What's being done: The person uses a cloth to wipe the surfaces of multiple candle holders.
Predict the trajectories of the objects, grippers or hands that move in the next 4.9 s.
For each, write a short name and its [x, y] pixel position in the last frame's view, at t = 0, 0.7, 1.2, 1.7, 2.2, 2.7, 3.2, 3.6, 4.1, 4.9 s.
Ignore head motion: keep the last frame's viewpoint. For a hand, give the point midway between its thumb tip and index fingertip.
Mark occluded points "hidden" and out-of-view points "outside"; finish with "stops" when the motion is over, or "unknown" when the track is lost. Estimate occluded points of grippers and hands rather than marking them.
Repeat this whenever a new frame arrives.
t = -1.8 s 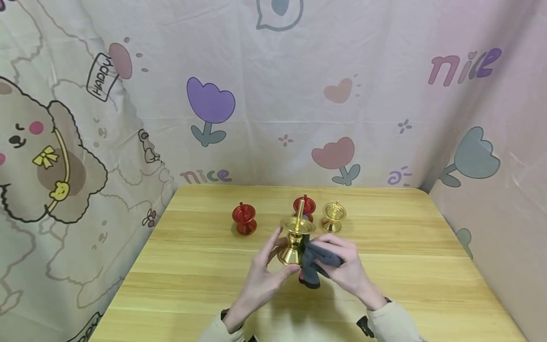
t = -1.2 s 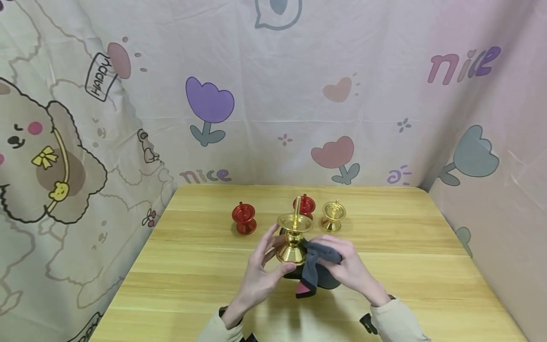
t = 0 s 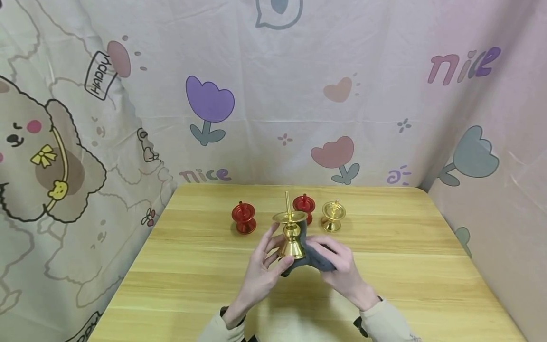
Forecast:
left hand: [280, 241] [290, 247] [287, 243] stops

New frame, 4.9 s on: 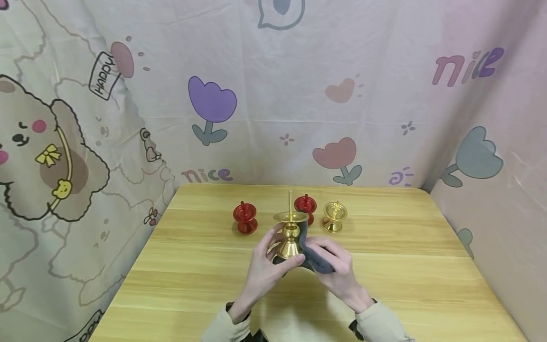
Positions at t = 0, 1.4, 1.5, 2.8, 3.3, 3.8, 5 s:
gold candle holder: [291, 231] [292, 232] [292, 233] [279, 214] stops
dark gray cloth: [313, 256] [315, 258] [315, 261] [346, 255] stops
left hand: [290, 241] [289, 242] [288, 242] [276, 225] [277, 219] [276, 218] [268, 225]
right hand: [302, 253] [306, 251] [309, 253] [349, 243] [349, 245] [348, 247] [345, 247]

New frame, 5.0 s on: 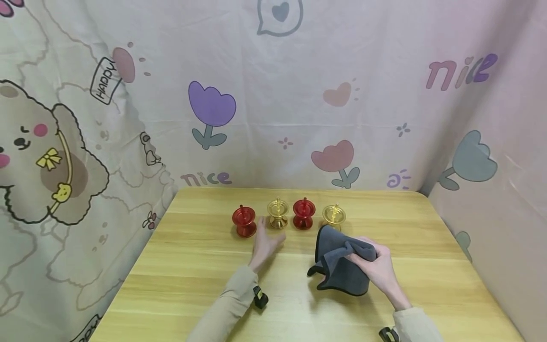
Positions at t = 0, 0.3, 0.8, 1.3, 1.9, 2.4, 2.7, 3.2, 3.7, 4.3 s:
red candle holder: [244, 221] [244, 221] [244, 221] [244, 221] [244, 222] [252, 226] [269, 234] [286, 240] [291, 243] [294, 251]
dark gray cloth: [342, 260] [339, 261] [339, 262] [338, 261] [335, 260] [332, 261] [330, 260] [328, 250] [323, 251] [324, 259]
left hand: [267, 228] [258, 236] [233, 225] [237, 220] [238, 219] [251, 223] [269, 231] [289, 239] [299, 241] [302, 251]
right hand: [344, 250] [342, 250] [340, 251] [338, 251] [337, 253] [334, 251] [331, 247] [331, 236] [313, 230] [305, 248]

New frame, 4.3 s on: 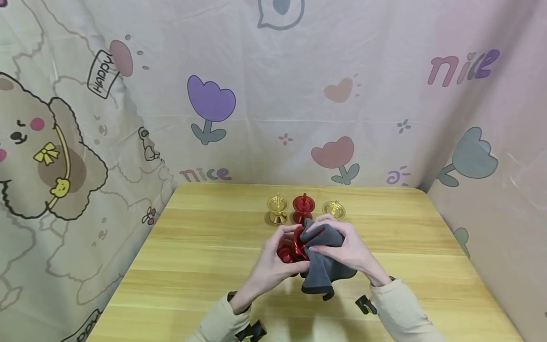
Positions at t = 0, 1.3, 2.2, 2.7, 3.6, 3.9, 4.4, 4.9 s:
right hand: [305, 244] [316, 246] [315, 249] [315, 241] [308, 254] [309, 258] [313, 249] [319, 244]

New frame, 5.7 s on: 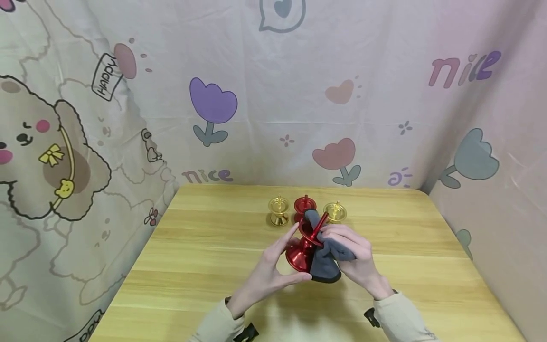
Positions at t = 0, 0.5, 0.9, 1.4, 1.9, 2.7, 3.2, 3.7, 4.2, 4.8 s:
left hand: [300, 252] [293, 251] [294, 253] [296, 256] [294, 255] [294, 256] [292, 258] [289, 257] [290, 257] [288, 252]

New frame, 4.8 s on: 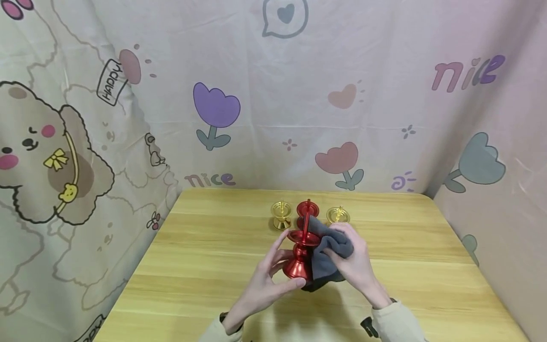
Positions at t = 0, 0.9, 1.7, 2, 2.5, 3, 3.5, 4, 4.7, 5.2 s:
dark gray cloth: [327, 253] [315, 260] [319, 266] [320, 264] [321, 266] [317, 265] [317, 265] [318, 264] [315, 265] [313, 266]
right hand: [320, 242] [307, 255] [311, 255] [314, 254] [313, 254] [311, 255] [311, 255] [310, 254] [311, 253] [308, 257]

